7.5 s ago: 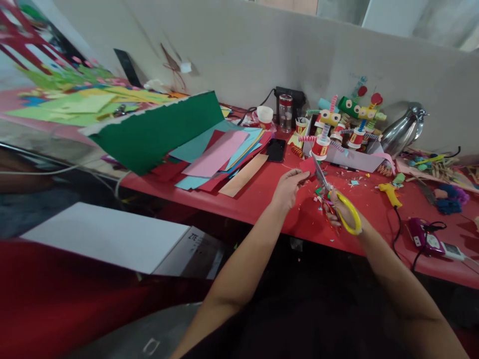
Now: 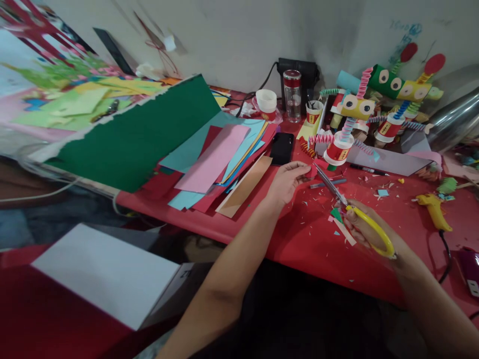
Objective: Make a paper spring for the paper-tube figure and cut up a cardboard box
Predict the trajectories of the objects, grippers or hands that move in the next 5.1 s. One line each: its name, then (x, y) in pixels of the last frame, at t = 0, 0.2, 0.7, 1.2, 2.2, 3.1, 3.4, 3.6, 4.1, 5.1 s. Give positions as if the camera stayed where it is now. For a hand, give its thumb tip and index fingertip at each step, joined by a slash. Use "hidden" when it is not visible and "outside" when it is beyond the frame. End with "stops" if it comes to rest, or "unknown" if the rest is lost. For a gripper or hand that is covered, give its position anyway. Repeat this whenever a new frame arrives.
yellow and red handled scissors: (353, 210) (353, 211) (352, 210) (377, 207) (374, 215) stops
small red paper circle: (314, 171) (313, 171) (312, 171) (311, 166) (362, 187) (344, 189) (343, 193) (342, 192) stops
yellow hot glue gun: (433, 208) (433, 208) (433, 208) (433, 208) (433, 208) (429, 205) (420, 196) (413, 187) (384, 190) (374, 192)
left hand: (311, 169)/(306, 170) (311, 168)/(307, 170) (311, 167)/(310, 168) (307, 170)/(308, 163) (363, 192)/(366, 189) (349, 190)/(347, 184) (339, 192)/(342, 192) (337, 192)/(340, 189) stops
right hand: (341, 208)/(335, 210) (341, 208)/(337, 211) (340, 210)/(339, 214) (367, 206)/(368, 200) (365, 193)/(361, 196) (429, 221)/(435, 213) unknown

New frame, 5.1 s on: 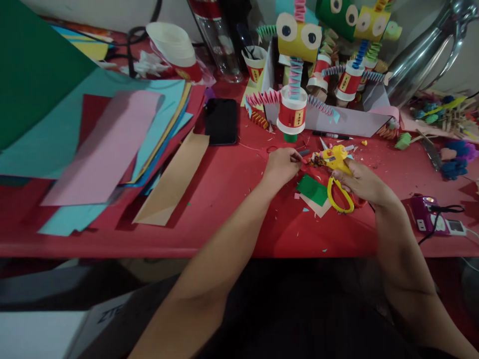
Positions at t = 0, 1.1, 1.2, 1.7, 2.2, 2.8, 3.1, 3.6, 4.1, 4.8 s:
small red paper circle: (305, 165) (306, 165) (312, 160) (321, 159) (365, 144) outside outside outside outside outside
yellow hot glue gun: (336, 159) (370, 152) (392, 148) (390, 172) stops
left hand: (299, 165)/(303, 163) (301, 163)/(303, 161) (305, 159)/(305, 157) (314, 159)/(311, 160) (291, 106)/(288, 104) outside outside outside outside/(311, 3) outside/(308, 4)
right hand: (328, 171)/(339, 175) (359, 162)/(365, 170) (375, 159)/(380, 165) (337, 161)/(328, 153) (361, 141)/(354, 137) outside outside outside outside outside

